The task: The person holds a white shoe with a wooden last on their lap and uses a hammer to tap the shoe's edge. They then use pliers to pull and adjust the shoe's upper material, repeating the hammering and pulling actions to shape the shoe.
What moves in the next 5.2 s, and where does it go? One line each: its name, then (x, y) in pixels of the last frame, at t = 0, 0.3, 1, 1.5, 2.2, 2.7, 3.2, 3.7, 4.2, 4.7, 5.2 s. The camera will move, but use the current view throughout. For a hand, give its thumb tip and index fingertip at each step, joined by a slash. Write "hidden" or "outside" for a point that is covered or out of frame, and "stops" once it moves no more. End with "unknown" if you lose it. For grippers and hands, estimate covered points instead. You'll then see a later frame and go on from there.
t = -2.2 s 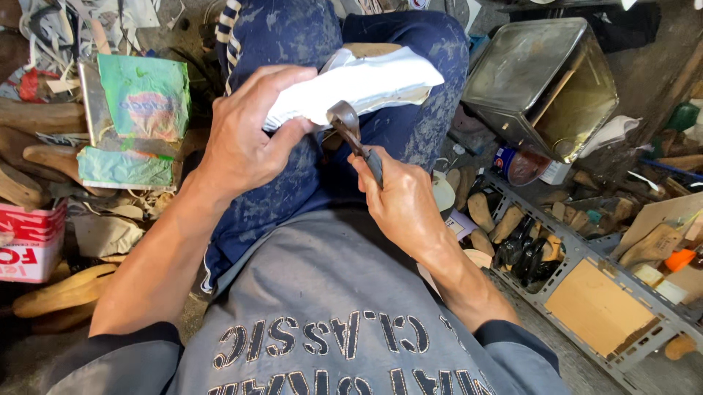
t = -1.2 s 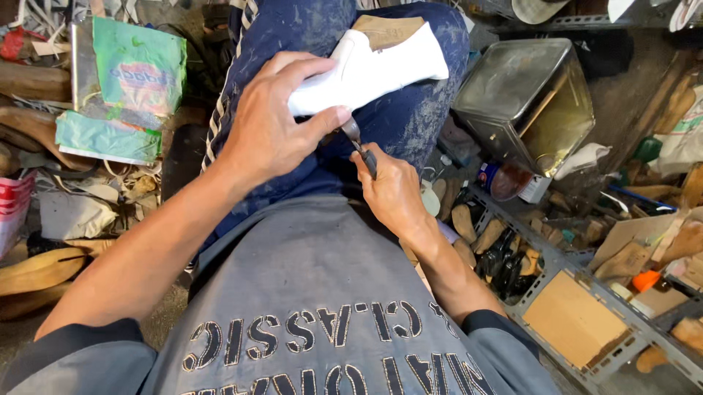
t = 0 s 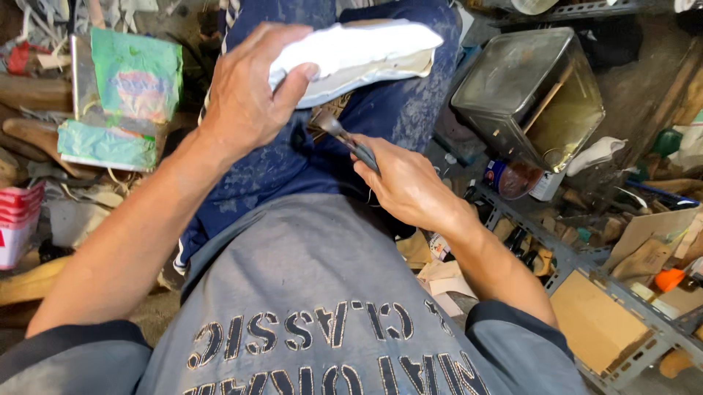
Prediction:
white shoe on wooden last: (354, 58) (352, 53) (355, 57) (355, 55) (368, 62) (360, 78) (338, 102) (339, 98) (332, 89) (349, 97) (389, 43)
metal pincer pliers: (347, 139) (358, 100) (351, 130) (366, 147) (354, 131) (384, 196) stops
cobbler's hammer with wooden handle: hidden hidden hidden hidden hidden hidden hidden (426, 149) (364, 128) (491, 123) (482, 140)
left hand: (307, 67)/(307, 32) (305, 72)/(305, 38) (323, 95)/(312, 54) (313, 74)/(308, 41) (328, 98)/(322, 60) (328, 101)/(316, 64) (329, 107)/(312, 88) (308, 116)/(308, 74) (305, 122)/(301, 81) (386, 126)/(360, 67) (378, 126)/(365, 65)
right hand: (359, 165)/(350, 142) (369, 135)/(367, 135) (361, 152)/(366, 146) (370, 168)/(363, 171) (361, 153)/(362, 160) (399, 201)/(392, 162) outside (419, 145)/(400, 160) (357, 139)/(353, 147) (467, 131)/(447, 130) (468, 148)/(460, 141)

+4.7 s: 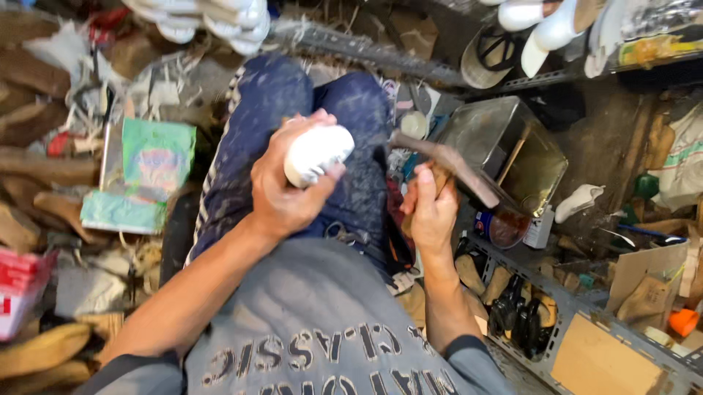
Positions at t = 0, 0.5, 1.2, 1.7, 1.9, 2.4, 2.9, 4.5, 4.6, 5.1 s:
white shoe on wooden last: (316, 151) (339, 117) (323, 139) (327, 135) (330, 138) (326, 139) stops
cobbler's hammer with wooden handle: (443, 170) (442, 186) (438, 104) (405, 182) (383, 200) (426, 152) (417, 139) (429, 155) (411, 145) (450, 59)
left hand: (347, 171)/(322, 131) (342, 173)/(326, 129) (339, 173)/(333, 152) (347, 166)/(335, 135) (352, 167)/(340, 134) (350, 171)/(341, 142) (344, 174)/(342, 145) (342, 165)/(334, 131) (344, 165)/(336, 133) (342, 213)/(340, 197)
right hand: (424, 177)/(410, 178) (431, 193)/(426, 188) (421, 119)/(416, 120) (377, 191)/(384, 180) (366, 205)/(373, 191) (405, 155)/(405, 137) (406, 147)/(397, 125) (410, 159)/(422, 135) (392, 149)/(393, 133) (444, 83)/(438, 49)

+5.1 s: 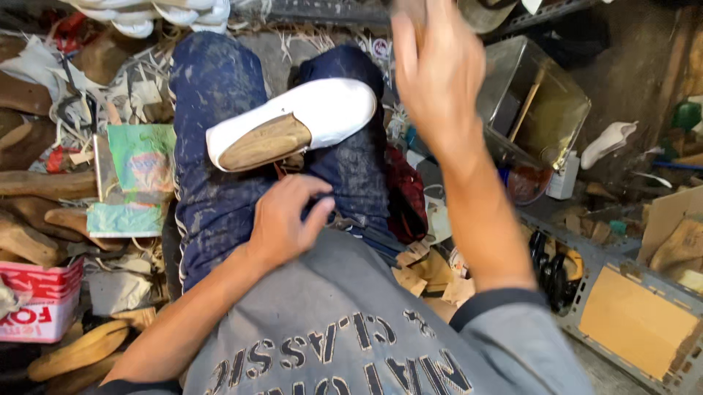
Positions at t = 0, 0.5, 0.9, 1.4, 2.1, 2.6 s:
white shoe on wooden last: (291, 124) (253, 115) (276, 126) (280, 125) stops
left hand: (325, 204)/(322, 186) (213, 116)/(268, 75) (219, 111)/(291, 93) (220, 110)/(296, 90) (223, 106)/(297, 84) (224, 105)/(299, 88)

